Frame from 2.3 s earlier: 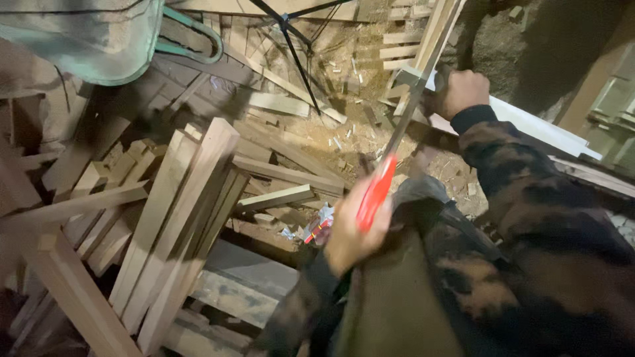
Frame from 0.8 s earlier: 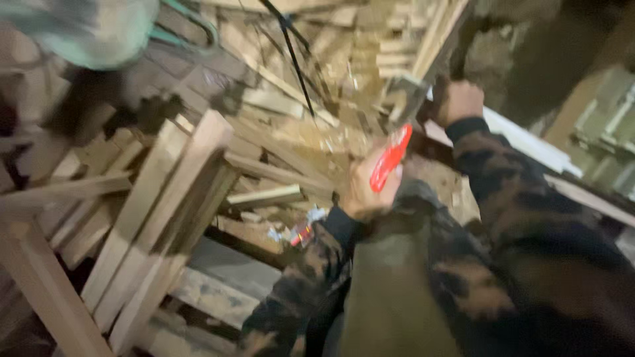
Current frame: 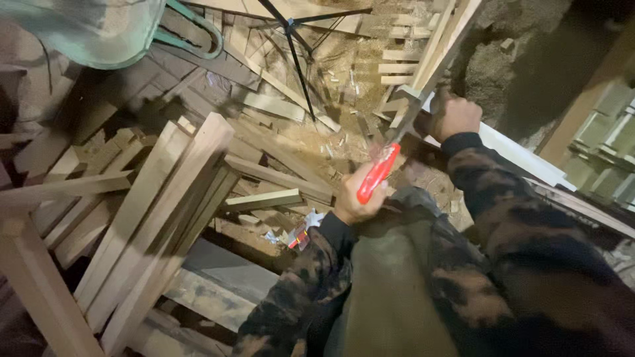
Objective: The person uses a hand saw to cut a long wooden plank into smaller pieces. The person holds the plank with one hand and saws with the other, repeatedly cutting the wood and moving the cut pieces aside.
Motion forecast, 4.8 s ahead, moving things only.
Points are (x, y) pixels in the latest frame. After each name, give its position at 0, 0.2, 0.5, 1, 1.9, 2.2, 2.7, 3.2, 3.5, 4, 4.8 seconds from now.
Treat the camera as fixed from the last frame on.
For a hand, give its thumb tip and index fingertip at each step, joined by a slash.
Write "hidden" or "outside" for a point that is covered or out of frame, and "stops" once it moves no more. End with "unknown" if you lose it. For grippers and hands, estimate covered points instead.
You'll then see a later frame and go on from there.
hand saw with red handle: (415, 111) (391, 101) (390, 118) (373, 118) (365, 120) (354, 117) (329, 109) (344, 114) (366, 127) (398, 136) (399, 162)
white wooden plank with notched ends: (490, 139) (495, 134) (488, 132) (491, 131) (495, 131) (492, 119) (492, 119) (478, 125) (488, 129) (505, 114) (498, 121)
left hand: (381, 177)/(382, 155) (347, 156)/(354, 142) (358, 179)/(357, 159) (307, 186)/(325, 172) (290, 187)/(310, 173) (281, 187)/(300, 176) (262, 188)/(282, 175) (271, 190)/(290, 174) (304, 205)/(314, 184) (370, 217)/(364, 189) (369, 266)/(360, 234)
right hand: (420, 107)/(435, 85) (417, 106)/(435, 93) (418, 107)/(437, 91) (431, 82)/(434, 90) (442, 75)/(444, 76) (469, 120)/(486, 111) (512, 130)/(495, 129) (422, 136)/(447, 96) (430, 130)/(433, 89) (426, 92)/(448, 91) (424, 83)/(440, 100)

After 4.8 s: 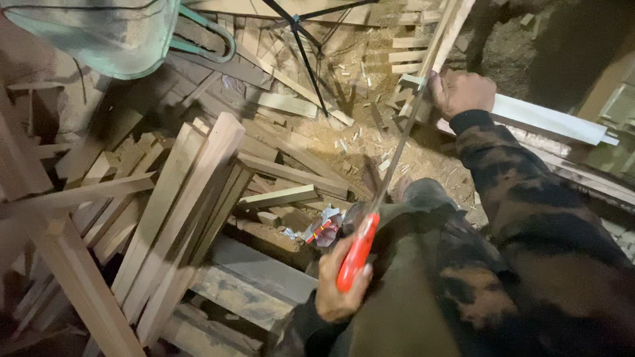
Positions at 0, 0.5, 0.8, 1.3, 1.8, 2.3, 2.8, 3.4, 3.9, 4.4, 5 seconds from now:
hand saw with red handle: (399, 154) (411, 126) (403, 146) (428, 88) (404, 142) (426, 92) (402, 143) (422, 90) (393, 154) (419, 87) (395, 119)
white wooden plank with notched ends: (511, 109) (513, 103) (511, 108) (513, 96) (513, 95) (514, 100) (519, 97) stops
left hand: (367, 258)/(359, 227) (384, 225)/(380, 197) (375, 246)/(368, 211) (417, 166)/(410, 144) (377, 257)/(370, 221) (407, 178)/(400, 150) (375, 251)/(368, 216) (398, 175)/(395, 147) (358, 263)/(357, 226) (394, 164)/(395, 133) (363, 198)/(364, 195)
right hand: (431, 70)/(449, 88) (435, 67)/(455, 85) (440, 67)/(454, 84) (445, 64)/(454, 74) (446, 59)/(456, 77) (443, 63)/(458, 83) (445, 57)/(456, 77) (453, 57)/(461, 68) (454, 53)/(462, 60) (457, 55)/(464, 58) (459, 54)/(464, 60)

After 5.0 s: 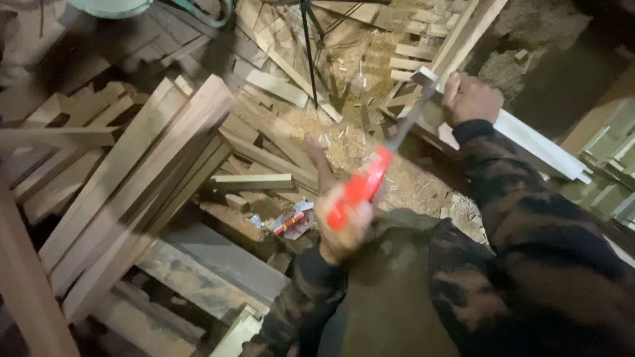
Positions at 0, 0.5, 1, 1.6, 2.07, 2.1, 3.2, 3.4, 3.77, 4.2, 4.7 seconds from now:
hand saw with red handle: (405, 127) (359, 110) (389, 106) (380, 116) (412, 69) (408, 69) (405, 128) (389, 149) (431, 94) (418, 111) (356, 75)
white wooden plank with notched ends: (506, 124) (507, 116) (520, 114) (524, 117) (521, 118) (518, 116) (506, 120) stops
left hand: (363, 203)/(362, 200) (309, 193)/(323, 179) (310, 171)/(322, 184) (294, 174)/(303, 188) (336, 109)/(346, 125) (333, 114)/(343, 129) (360, 220)/(362, 190) (340, 247)/(340, 222) (402, 166)/(404, 147) (370, 183)/(368, 174) (317, 139)/(329, 141)
right hand: (458, 72)/(460, 79) (426, 68)/(439, 78) (457, 69)/(474, 47) (445, 94)/(478, 83) (436, 95)/(472, 81) (435, 96)/(472, 83) (458, 70)/(475, 68) (456, 67)/(471, 67) (459, 76)/(478, 63) (458, 71)/(475, 66) (457, 67)/(472, 70)

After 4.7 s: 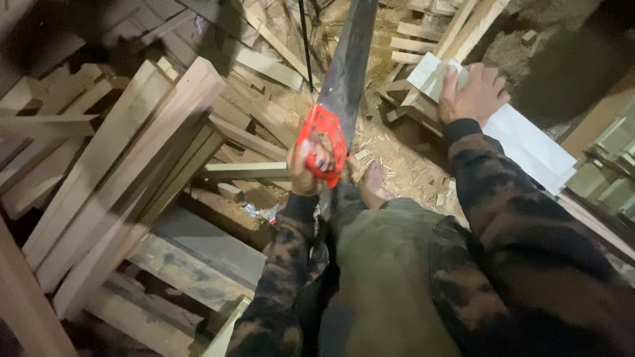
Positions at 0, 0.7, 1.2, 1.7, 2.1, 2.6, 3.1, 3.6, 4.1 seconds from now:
hand saw with red handle: (344, 79) (366, 137) (398, 83) (352, 82) (357, 96) (382, 113) (386, 95) (384, 83) (333, 145)
white wooden plank with notched ends: (498, 124) (501, 122) (504, 125) (496, 125) (502, 117) (509, 117) (499, 121) (491, 113) (472, 119)
left hand: (305, 145)/(317, 146) (280, 208)/(293, 214) (319, 135)/(326, 149) (278, 140)/(292, 155) (277, 167)/(293, 178) (293, 172)/(305, 182) (303, 153)/(310, 167) (313, 137)/(321, 151) (250, 203)/(263, 215)
right hand: (448, 71)/(464, 73) (451, 72)/(465, 71) (448, 74)/(462, 72) (427, 113)/(455, 77) (460, 104)/(468, 78) (463, 77)/(477, 72) (456, 79)/(471, 76) (451, 76)/(467, 68) (430, 81)/(447, 74)

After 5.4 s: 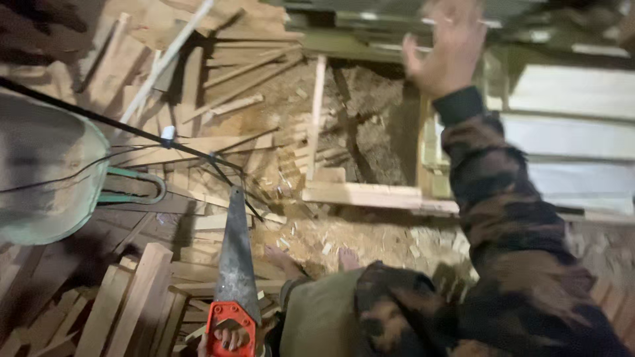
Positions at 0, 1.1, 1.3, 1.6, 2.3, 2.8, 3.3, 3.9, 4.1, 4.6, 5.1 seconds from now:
hand saw with red handle: (236, 268) (245, 254) (247, 250) (241, 248) (250, 218) (297, 202) (304, 201) (299, 174) (297, 175) (300, 173) (296, 215)
white wooden plank with notched ends: (580, 89) (580, 89) (580, 137) (526, 142) (357, 180) (322, 173) (305, 168) (313, 160) (318, 159) (325, 160) (323, 155)
left hand: (204, 321)/(222, 321) (205, 318)/(221, 323) (206, 315)/(222, 321) (200, 316)/(217, 320) (235, 310)/(245, 302) (300, 271)/(297, 262) (307, 269)/(304, 258) (309, 232)/(304, 228) (309, 233)/(293, 219) (314, 233)/(301, 212) (299, 303)/(285, 269)

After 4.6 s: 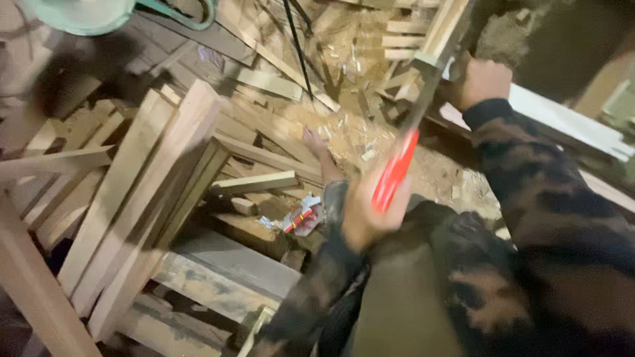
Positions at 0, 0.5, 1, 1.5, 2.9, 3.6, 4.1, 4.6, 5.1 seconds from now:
hand saw with red handle: (425, 99) (393, 157) (396, 137) (437, 75) (363, 103) (380, 125) (413, 77) (324, 88) (371, 103)
white wooden plank with notched ends: (524, 105) (530, 98) (527, 90) (535, 101) (532, 94) (550, 104) (551, 115) (526, 106) (524, 86)
left hand: (405, 188)/(399, 154) (360, 262)/(357, 219) (370, 237)/(367, 196) (411, 156)/(403, 123) (311, 196)/(323, 169) (295, 198)/(317, 197) (332, 125)/(346, 139) (264, 174)/(286, 177) (324, 197)/(330, 172)
right hand: (439, 84)/(464, 68) (439, 75)/(465, 65) (447, 71)/(467, 59) (444, 73)/(469, 51) (447, 24)/(452, 36) (461, 85)/(496, 73) (459, 90)/(488, 69) (497, 58)/(504, 64) (457, 53)/(472, 39)

